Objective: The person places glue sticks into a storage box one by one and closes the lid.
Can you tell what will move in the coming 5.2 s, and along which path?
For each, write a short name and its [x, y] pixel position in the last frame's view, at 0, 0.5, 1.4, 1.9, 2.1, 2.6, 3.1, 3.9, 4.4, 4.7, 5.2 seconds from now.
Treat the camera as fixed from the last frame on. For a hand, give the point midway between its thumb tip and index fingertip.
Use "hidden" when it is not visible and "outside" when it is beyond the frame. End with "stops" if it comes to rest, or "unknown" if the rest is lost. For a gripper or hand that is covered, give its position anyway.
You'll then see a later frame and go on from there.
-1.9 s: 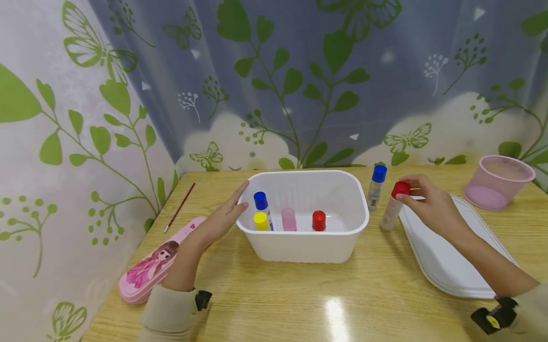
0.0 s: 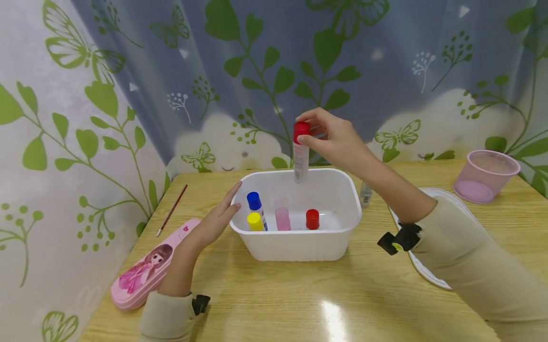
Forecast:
clear glue bottle with red cap: [301, 153] [280, 169] [280, 199] [282, 207] stops
clear glue bottle with blue cap: [366, 194] [366, 194] [366, 194] [366, 194] [366, 194] [366, 194] [366, 194] [366, 194] [371, 184] [371, 185] [380, 162]
right hand: [298, 134] [276, 152] [275, 186] [277, 194] [278, 194] [277, 192] [303, 171] [367, 160] [363, 168] [364, 166] [371, 142]

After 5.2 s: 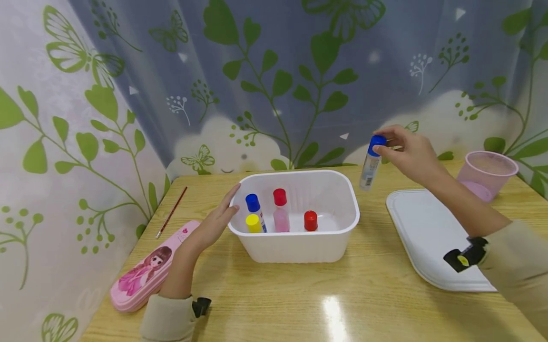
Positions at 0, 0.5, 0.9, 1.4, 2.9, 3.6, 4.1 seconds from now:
clear glue bottle with blue cap: [372, 163] [360, 147] [334, 159] [311, 179] [307, 203] stops
right hand: [369, 144] [356, 125] [329, 139] [306, 162] [303, 191] [302, 188] [330, 172]

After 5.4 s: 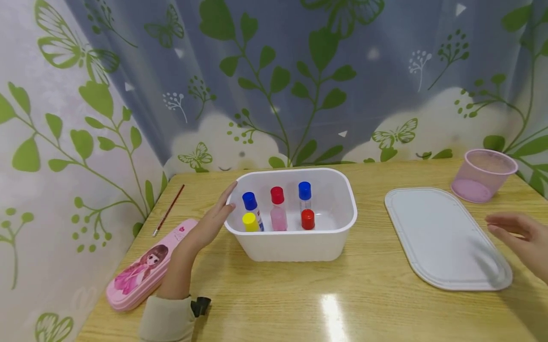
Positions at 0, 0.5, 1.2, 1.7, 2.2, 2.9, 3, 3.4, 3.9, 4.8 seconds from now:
white plastic box lid: [445, 237] [445, 237] [445, 237] hidden hidden [442, 226] [441, 221] [441, 191] [423, 176] [359, 155]
right hand: [476, 220] [480, 236] [478, 241] unknown

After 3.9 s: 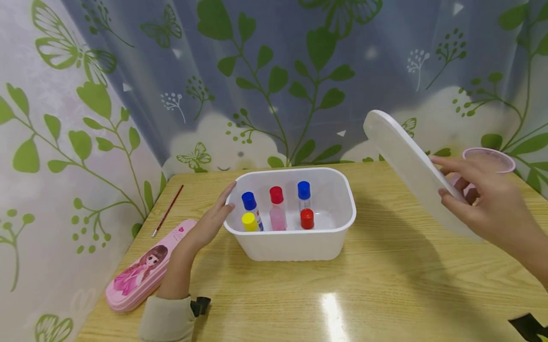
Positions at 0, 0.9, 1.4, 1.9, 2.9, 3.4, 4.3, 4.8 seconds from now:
white plastic box lid: [421, 175] [356, 154] [327, 167] [315, 172] [292, 177] [292, 181] [291, 193] [291, 198]
left hand: [237, 191] [241, 171] [255, 161] [250, 167] [228, 175] [228, 178] [232, 191] [232, 195]
right hand: [428, 176] [365, 182] [333, 191] [318, 198] [347, 158] [342, 164] [336, 176] [335, 181]

